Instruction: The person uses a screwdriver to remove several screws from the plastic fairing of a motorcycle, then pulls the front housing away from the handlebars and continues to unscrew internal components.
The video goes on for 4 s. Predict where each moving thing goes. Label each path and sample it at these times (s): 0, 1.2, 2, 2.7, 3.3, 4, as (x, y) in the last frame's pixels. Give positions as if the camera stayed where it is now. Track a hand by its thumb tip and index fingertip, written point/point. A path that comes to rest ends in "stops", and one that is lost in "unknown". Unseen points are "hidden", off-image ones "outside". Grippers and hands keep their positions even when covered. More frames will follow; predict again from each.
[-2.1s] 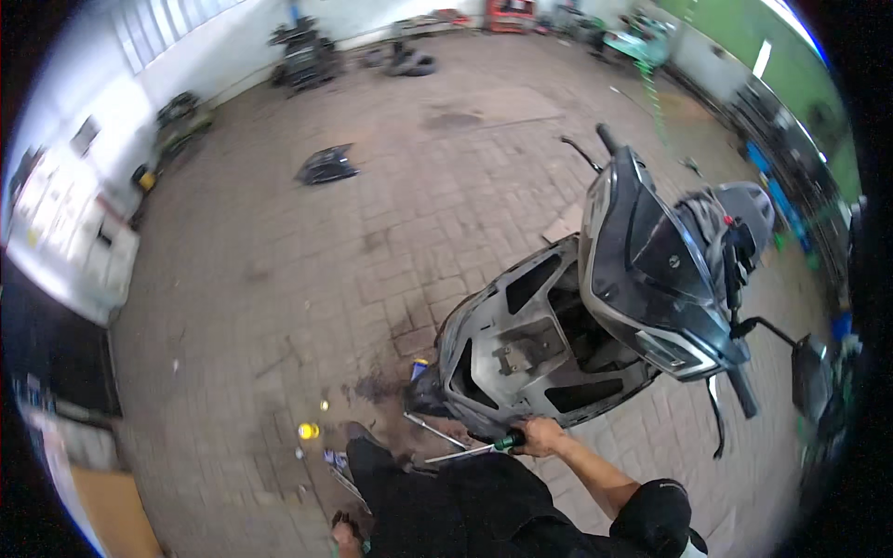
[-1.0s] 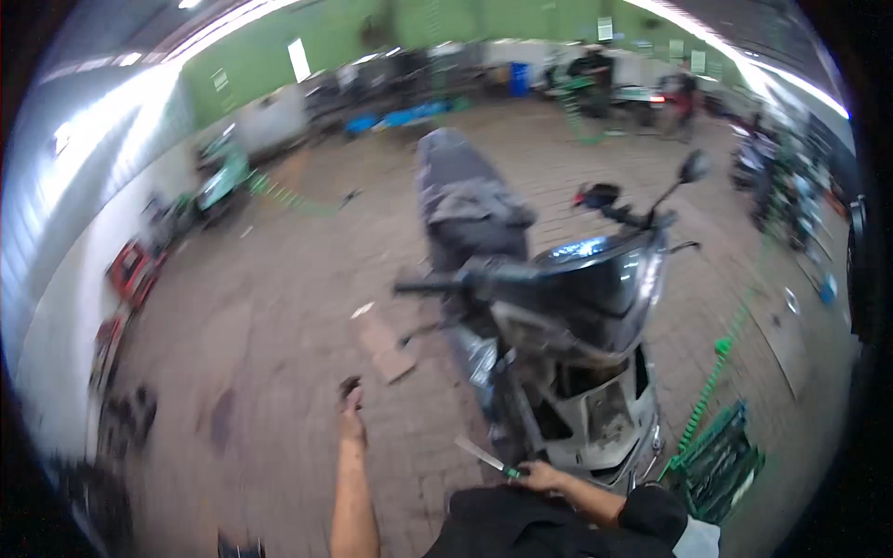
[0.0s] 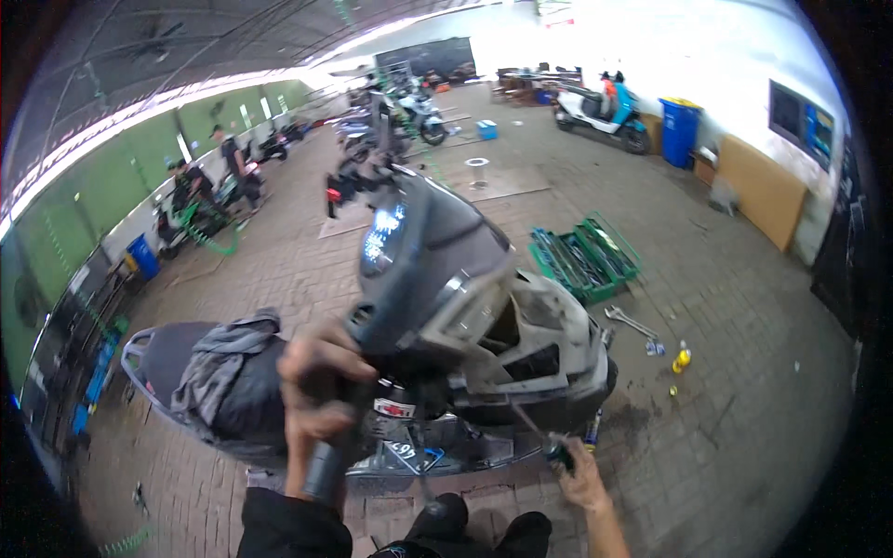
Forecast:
green and black screwdriver: (547, 444) (491, 400) (459, 397) (465, 433) (448, 464) (519, 443)
black scooter handlebar assembly: (423, 272) (434, 281) (408, 292) (391, 264) (409, 271) (441, 292)
left hand: (351, 427)/(360, 379) (421, 403)/(383, 444) (299, 426)/(331, 395) (268, 423)/(269, 405) (313, 385)/(350, 381) (395, 526)/(463, 348)
right hand: (551, 469)/(557, 435) (514, 430)/(505, 414) (478, 430)/(471, 410) (484, 461)/(479, 446) (468, 488)/(474, 481) (516, 476)/(545, 472)

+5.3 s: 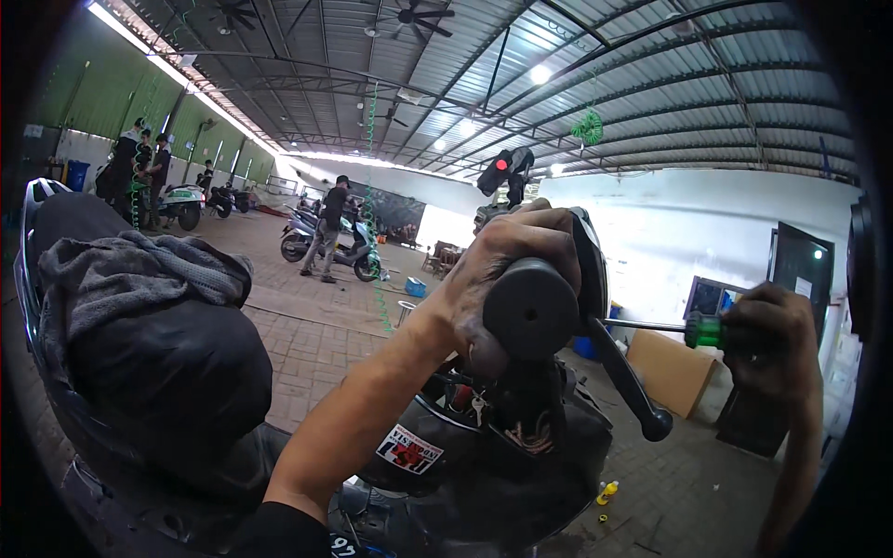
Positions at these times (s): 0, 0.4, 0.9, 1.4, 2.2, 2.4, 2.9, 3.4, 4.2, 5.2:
green and black screwdriver: (695, 331) (660, 321) (637, 344) (661, 355) (635, 358) (634, 360) (617, 346) (660, 354) (612, 363) (821, 306)
black scooter handlebar assembly: (544, 279) (540, 280) (542, 280) (519, 266) (536, 282) (536, 281) (533, 276) (544, 272) (532, 275) (520, 258)
left hand: (556, 343)/(557, 303) (553, 342)/(547, 303) (560, 337)/(547, 299) (559, 379)/(585, 270) (565, 333)/(558, 287) (575, 320)/(556, 287) (539, 335)/(534, 296) (554, 323)/(537, 302) (509, 331)/(506, 305) (683, 316)/(645, 243)
right hand: (732, 351)/(731, 315) (695, 345)/(690, 305) (667, 382)/(671, 334) (674, 384)/(667, 331) (665, 404)/(673, 348) (664, 413)/(671, 350) (649, 391)/(658, 331) (698, 390)/(697, 340) (630, 413)/(640, 354) (847, 310)/(850, 249)

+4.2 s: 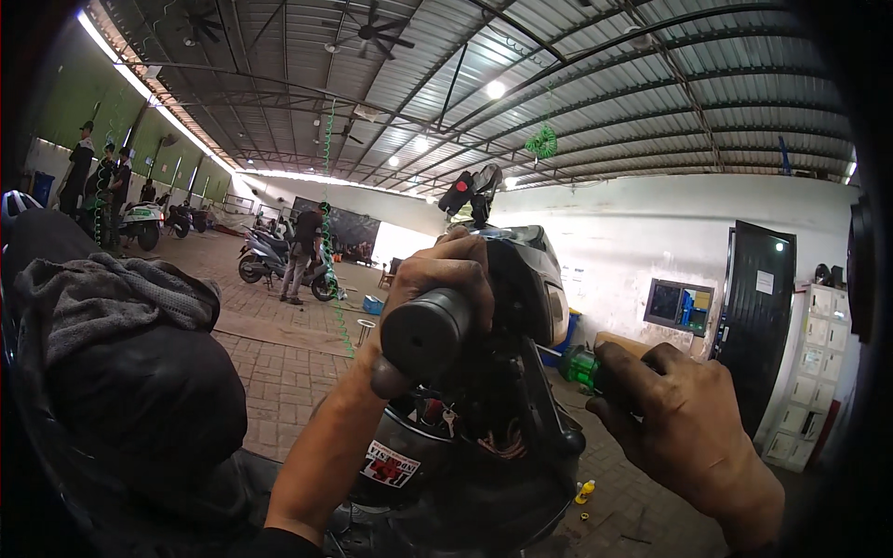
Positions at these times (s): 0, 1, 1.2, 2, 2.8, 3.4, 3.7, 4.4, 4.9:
green and black screwdriver: (578, 365) (783, 297) (799, 318) (642, 295) (583, 454) (581, 462) (584, 469) (601, 475) (656, 476)
black scooter handlebar assembly: (500, 290) (487, 275) (478, 267) (461, 280) stops
left hand: (483, 343)/(478, 320) (642, 319)/(604, 256) (680, 273)/(627, 253) (251, 279)/(242, 264) (256, 311)/(248, 305) (263, 310)/(256, 303) (244, 311)/(237, 300) (217, 322)/(220, 317) (299, 407)/(293, 401)
right hand: (600, 409)/(604, 356) (811, 297)/(811, 242) (804, 274)/(805, 240) (623, 259)/(642, 226) (573, 440)/(581, 419) (572, 442)/(574, 436) (572, 449)/(576, 440) (582, 464)/(587, 447) (691, 469)/(678, 476)

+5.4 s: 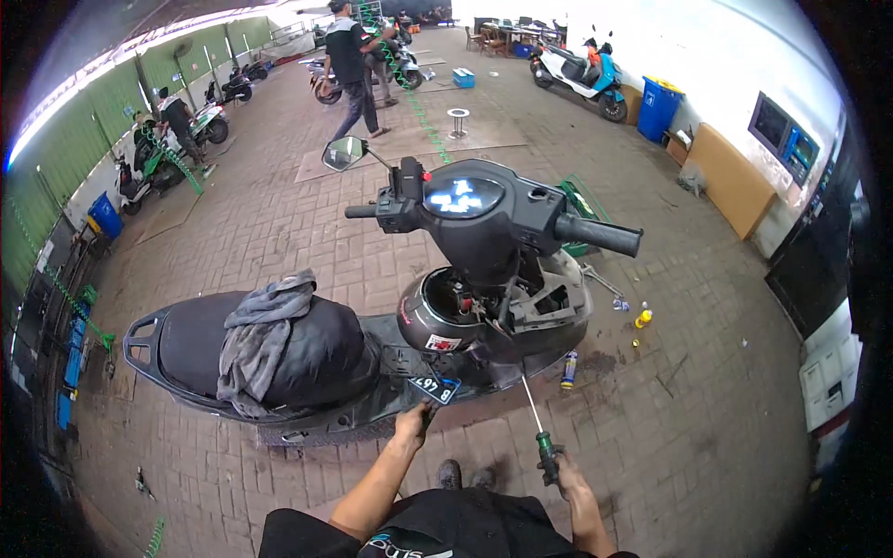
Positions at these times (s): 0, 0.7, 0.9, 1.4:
green and black screwdriver: (543, 438) (552, 427) (529, 414) (444, 393)
left hand: (426, 403)/(427, 398) (445, 392)/(449, 383) (445, 360)/(452, 355) (414, 305)/(428, 304)
right hand: (551, 455)/(545, 450) (554, 449)/(557, 436) (537, 438)/(543, 422) (437, 414)/(462, 398)

